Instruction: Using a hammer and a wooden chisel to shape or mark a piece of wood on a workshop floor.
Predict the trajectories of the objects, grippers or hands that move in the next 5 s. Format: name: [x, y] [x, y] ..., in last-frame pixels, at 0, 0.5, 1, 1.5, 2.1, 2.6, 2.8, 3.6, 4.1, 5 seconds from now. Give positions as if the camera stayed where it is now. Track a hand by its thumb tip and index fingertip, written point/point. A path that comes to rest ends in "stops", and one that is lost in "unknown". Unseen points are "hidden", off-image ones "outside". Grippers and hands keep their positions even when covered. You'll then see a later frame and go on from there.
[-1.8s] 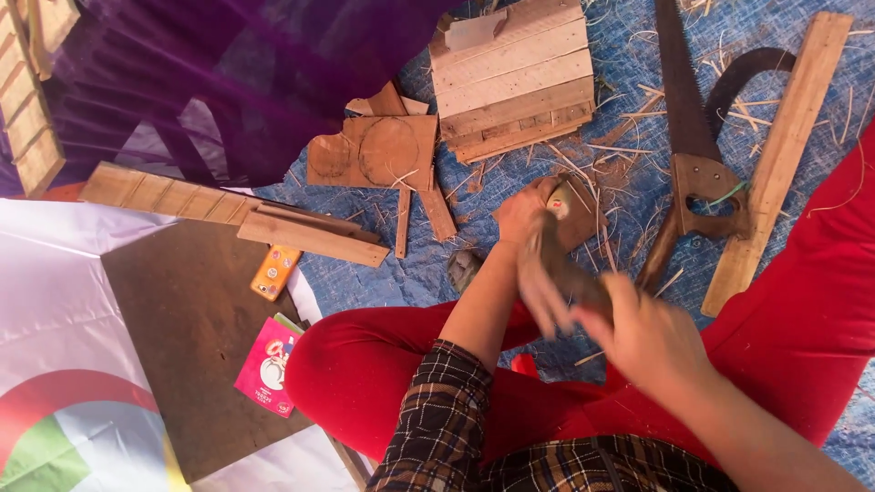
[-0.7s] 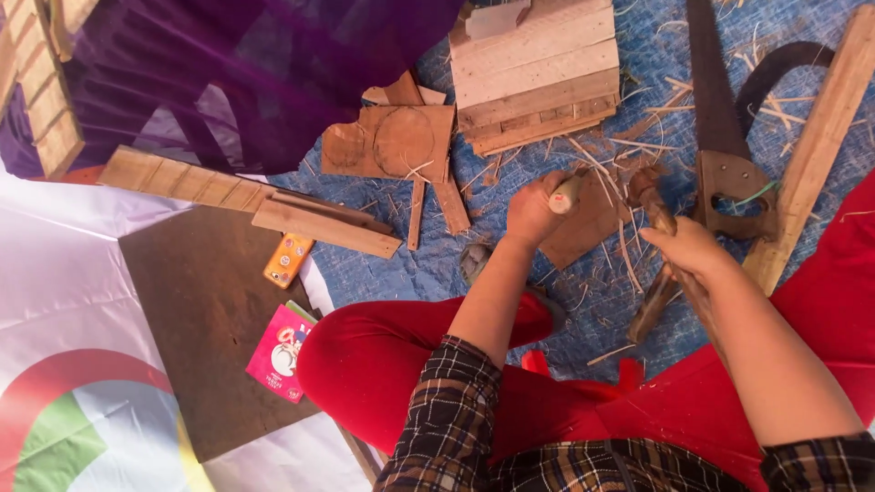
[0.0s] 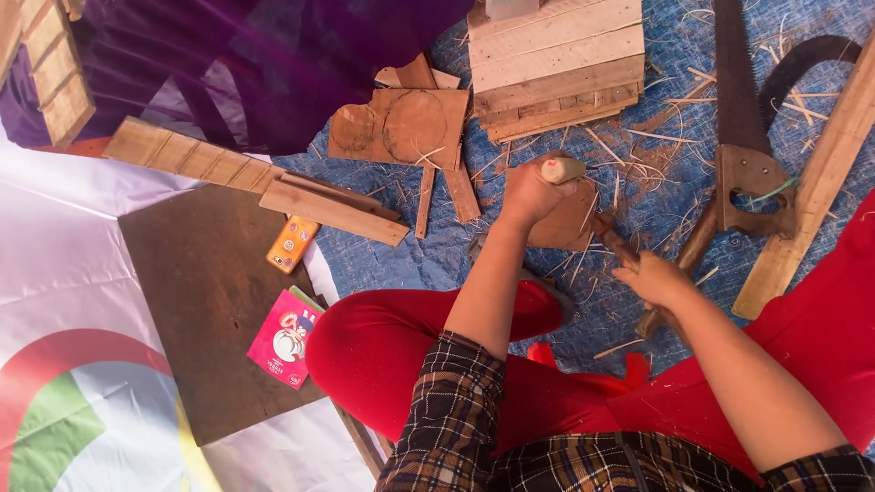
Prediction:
claw hammer with long wooden handle: [630, 260] [634, 257] [632, 257] [634, 257] [670, 248] [597, 249] [601, 242] [572, 279] [674, 271] [688, 303]
chisel with pale wooden handle: [566, 171] [569, 182] [565, 178] [571, 181] [564, 183] [569, 188] [569, 186] [570, 179] [566, 187] [564, 184]
left hand: [576, 187]/[571, 160] [572, 201]/[576, 172] [565, 197]/[571, 167] [584, 198]/[576, 173] [579, 198]/[570, 177] [575, 198]/[563, 172] [567, 203]/[570, 194] [581, 194]/[575, 172] [576, 200]/[570, 177] [579, 193]/[573, 173]
right hand: [615, 275]/[634, 277] [617, 269]/[637, 273] [615, 270]/[637, 273] [617, 270]/[637, 271] [649, 267]/[666, 185] [579, 274]/[607, 228] [590, 262]/[616, 240] [569, 300]/[602, 257] [649, 268]/[659, 268] [661, 285]/[670, 293]

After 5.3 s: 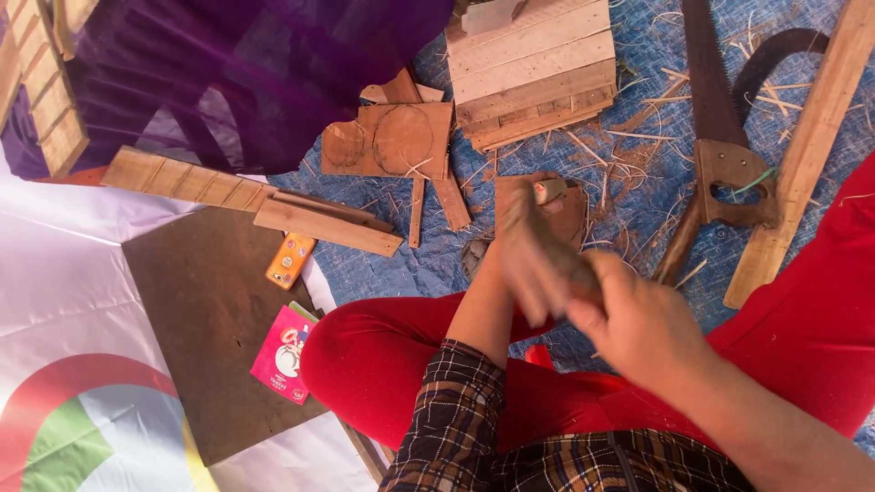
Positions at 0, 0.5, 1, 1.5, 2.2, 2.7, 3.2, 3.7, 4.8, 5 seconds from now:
claw hammer with long wooden handle: [577, 279] [534, 294] [583, 288] [621, 289] [595, 261] [593, 259] [594, 259] [593, 258] [601, 254] [586, 266]
chisel with pale wooden handle: [551, 190] [546, 201] [554, 191] [539, 180] [536, 182] [555, 195] [560, 204] [555, 204] [573, 196] [567, 202]
left hand: [548, 198]/[543, 181] [574, 195]/[551, 184] [573, 203]/[567, 178] [551, 190]/[548, 172] [554, 192]/[543, 174] [568, 208]/[557, 188] [576, 216]/[563, 190] [572, 217]/[559, 191] [572, 204]/[570, 189] [569, 236]/[559, 208]
right hand: [568, 294]/[589, 258] [536, 314]/[554, 278] [580, 305]/[600, 284] [604, 296]/[622, 290] [587, 268]/[610, 269] [585, 267]/[605, 269] [585, 267]/[605, 269] [585, 266]/[604, 268] [589, 279]/[612, 249] [578, 286]/[605, 265]

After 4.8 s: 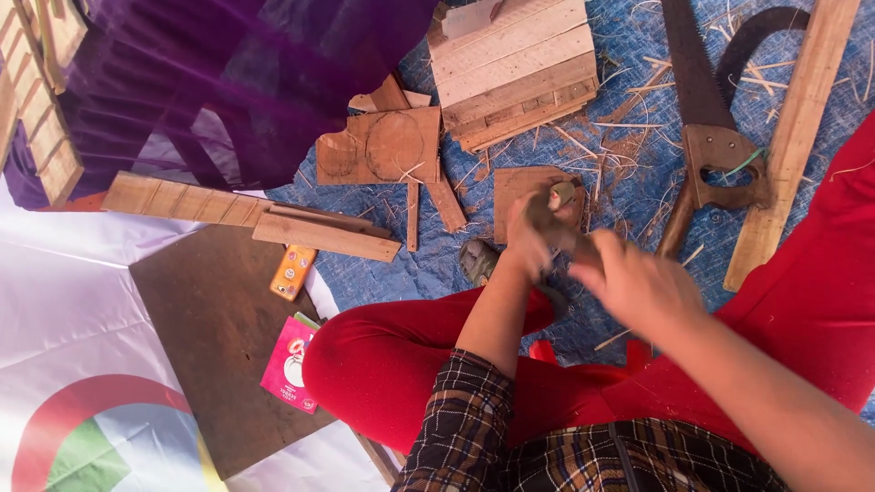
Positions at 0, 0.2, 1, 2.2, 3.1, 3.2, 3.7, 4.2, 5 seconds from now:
claw hammer with long wooden handle: [582, 251] [568, 265] [565, 307] [590, 260] [654, 325] [651, 330] [662, 372] stops
chisel with pale wooden handle: [562, 194] [555, 200] [556, 200] [567, 196] [515, 200] [514, 203] [600, 206] [703, 245] [659, 261]
small squarish wooden board with drawn circle: [536, 202] [536, 202] [536, 202] [536, 202] [536, 202] [536, 202] [536, 202] [536, 222] [563, 217]
left hand: [562, 202]/[559, 187] [559, 234]/[547, 206] [556, 220]/[549, 202] [554, 220]/[558, 196] [533, 203]/[525, 199] [533, 203]/[522, 201] [618, 226]/[587, 221] [525, 229]/[504, 219] [540, 226]/[535, 223]
right hand: [577, 276]/[599, 245] [567, 285]/[593, 261] [566, 328]/[586, 279] [582, 279]/[611, 257] [616, 298]/[640, 279] [615, 304]/[633, 280] [626, 273]/[673, 232] [656, 258]/[667, 241] [634, 270]/[641, 244]

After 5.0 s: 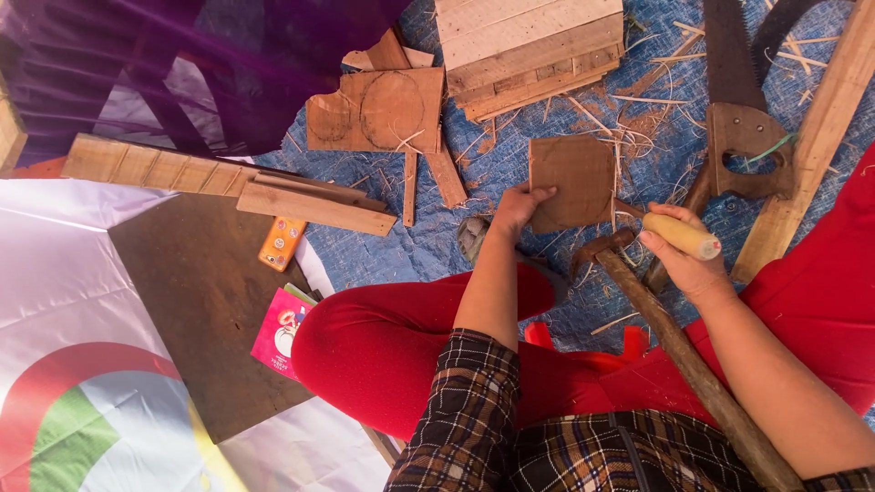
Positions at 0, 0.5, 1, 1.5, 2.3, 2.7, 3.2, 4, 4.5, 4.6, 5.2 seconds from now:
chisel with pale wooden handle: [673, 231] [691, 230] [682, 227] [656, 237] [671, 231] [616, 237] [653, 188] [634, 154] [629, 152] [629, 150] [586, 147]
small squarish wooden board with drawn circle: [573, 182] [583, 182] [593, 156] [507, 156] [553, 189] stops
left hand: [548, 191]/[542, 188] [532, 191]/[538, 177] [535, 156]/[539, 150] [507, 139]/[596, 141] [513, 184]/[503, 196] [550, 199]/[536, 192] [553, 213]/[542, 203] [554, 211]/[543, 201] [554, 212]/[544, 202] [555, 211]/[544, 201] [611, 163]/[590, 133]
right hand: [645, 239]/[655, 212] [662, 233]/[679, 205] [653, 233]/[667, 206] [633, 247]/[643, 215] [643, 237]/[663, 209] [598, 243]/[604, 213] [628, 198]/[644, 172] [612, 170]/[624, 152] [607, 169]/[618, 154] [606, 167]/[619, 154] [605, 160]/[595, 142]

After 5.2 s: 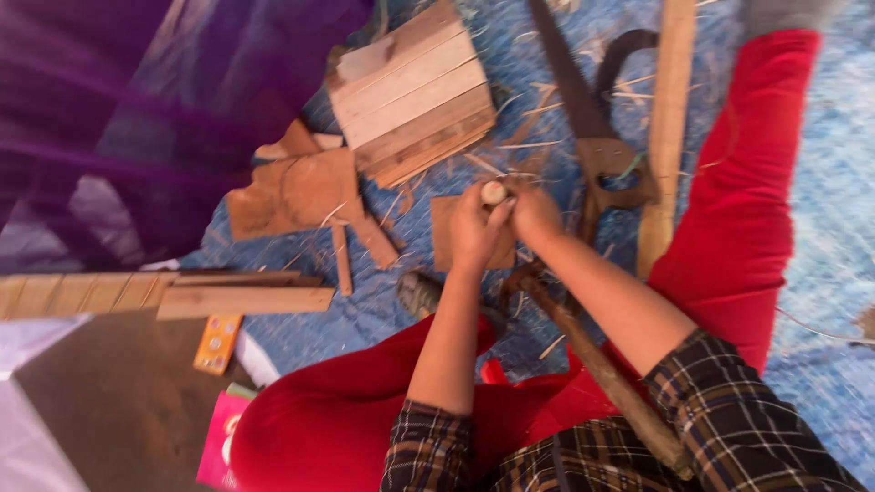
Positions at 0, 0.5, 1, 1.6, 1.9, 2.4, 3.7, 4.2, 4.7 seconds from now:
claw hammer with long wooden handle: [592, 361] [615, 351] [630, 298] [561, 305] [510, 285] [514, 298] [617, 305] stops
chisel with pale wooden handle: [495, 194] [479, 182] [484, 198] [490, 193] [493, 191] [498, 192] [517, 216] [451, 208] [479, 209]
left hand: [517, 204]/[495, 182] [498, 190]/[478, 173] [500, 206]/[484, 193] [503, 211]/[491, 190] [503, 208]/[497, 186] [510, 209]/[498, 193] [521, 225]/[509, 201] [456, 213]/[452, 198] [492, 217]/[486, 199]
right hand: [515, 201]/[503, 188] [536, 301]/[541, 291] [610, 292]/[591, 253] [518, 226]/[520, 239] [546, 253]/[548, 249] [563, 235]/[539, 235] [610, 217]/[596, 241] [605, 223]/[594, 242] [600, 225]/[591, 243]

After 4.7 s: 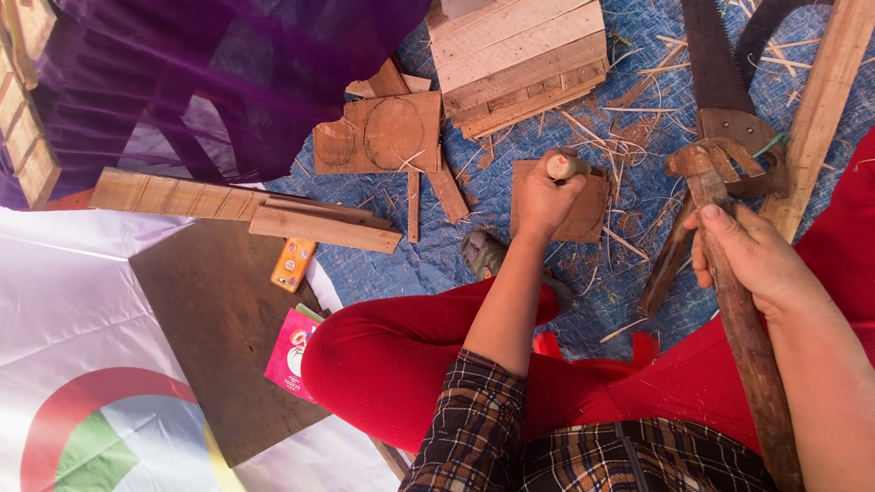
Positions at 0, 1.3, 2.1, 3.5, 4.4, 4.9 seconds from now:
claw hammer with long wooden handle: [737, 301] [691, 285] [710, 299] [726, 327] [723, 324] [726, 313]
chisel with pale wooden handle: [565, 167] hidden [579, 171] [577, 173] [571, 171] [587, 178]
left hand: [578, 178]/[575, 156] [611, 191]/[602, 174] [588, 180]/[579, 162] [590, 187]/[586, 162] [584, 184]/[579, 161] [595, 191]/[590, 168]
right hand: [709, 205]/[691, 224] [655, 232]/[640, 233] [690, 220]/[665, 248] [681, 258]/[686, 280] [679, 258]/[685, 278] [702, 249]/[672, 246]

